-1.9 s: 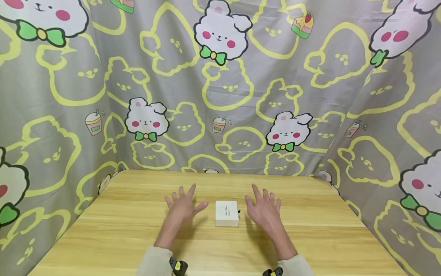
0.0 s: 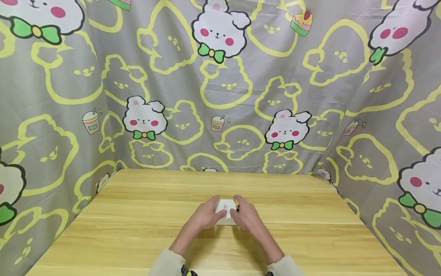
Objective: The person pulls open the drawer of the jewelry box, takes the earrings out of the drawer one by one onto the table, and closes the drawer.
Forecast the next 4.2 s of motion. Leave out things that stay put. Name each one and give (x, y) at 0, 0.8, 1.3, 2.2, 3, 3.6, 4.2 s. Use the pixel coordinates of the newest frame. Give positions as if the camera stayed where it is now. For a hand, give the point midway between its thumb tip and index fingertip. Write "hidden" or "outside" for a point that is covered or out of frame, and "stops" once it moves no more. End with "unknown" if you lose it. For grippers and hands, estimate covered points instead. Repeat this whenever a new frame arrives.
left hand: (222, 205) (223, 208) (224, 208) (231, 209) stops

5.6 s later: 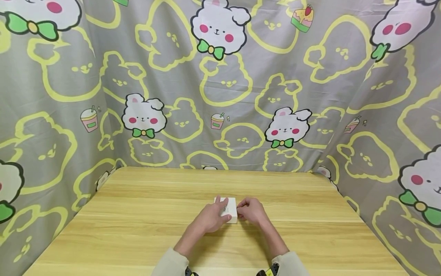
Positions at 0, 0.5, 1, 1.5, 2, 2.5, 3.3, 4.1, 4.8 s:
right hand: (238, 212) (237, 210) (238, 211) (239, 211) (240, 211) (241, 212) (243, 212) (247, 211) (251, 211)

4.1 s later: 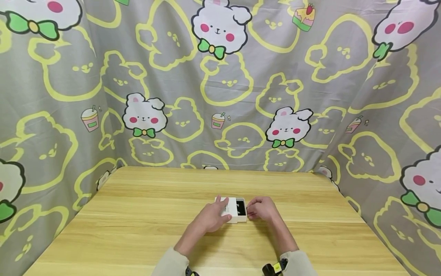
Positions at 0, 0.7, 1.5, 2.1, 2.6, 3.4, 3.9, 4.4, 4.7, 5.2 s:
right hand: (248, 211) (252, 211) (252, 212) (253, 210) (251, 201) (242, 205) (242, 206) stops

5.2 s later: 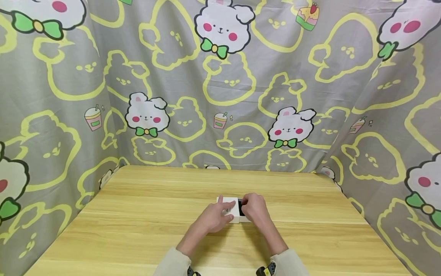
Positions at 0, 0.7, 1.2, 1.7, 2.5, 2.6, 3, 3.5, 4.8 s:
small silver earring: hidden hidden hidden hidden hidden hidden hidden (246, 200) (261, 200)
right hand: (245, 209) (246, 210) (245, 210) (245, 211) (245, 211) (245, 211) (246, 209) (248, 204) (264, 201)

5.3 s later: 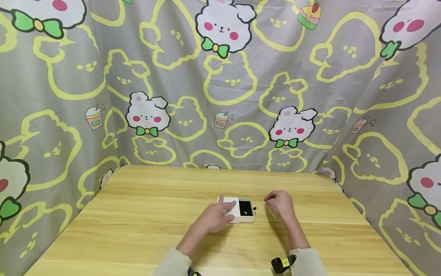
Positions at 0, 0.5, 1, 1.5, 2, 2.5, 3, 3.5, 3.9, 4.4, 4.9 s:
right hand: (268, 204) (269, 207) (271, 209) (271, 209) (271, 209) (268, 205) (264, 200) (257, 202) (252, 204) (248, 208) (247, 211)

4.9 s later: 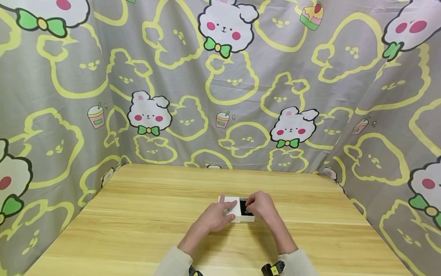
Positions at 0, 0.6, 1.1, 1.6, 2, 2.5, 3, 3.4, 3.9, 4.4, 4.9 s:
small silver earring: (247, 212) hidden hidden hidden hidden hidden hidden hidden hidden (249, 202) (255, 199)
right hand: (248, 210) (247, 214) (248, 215) (248, 215) (248, 215) (249, 214) (249, 215) (250, 212) (249, 210) (252, 204) (257, 200)

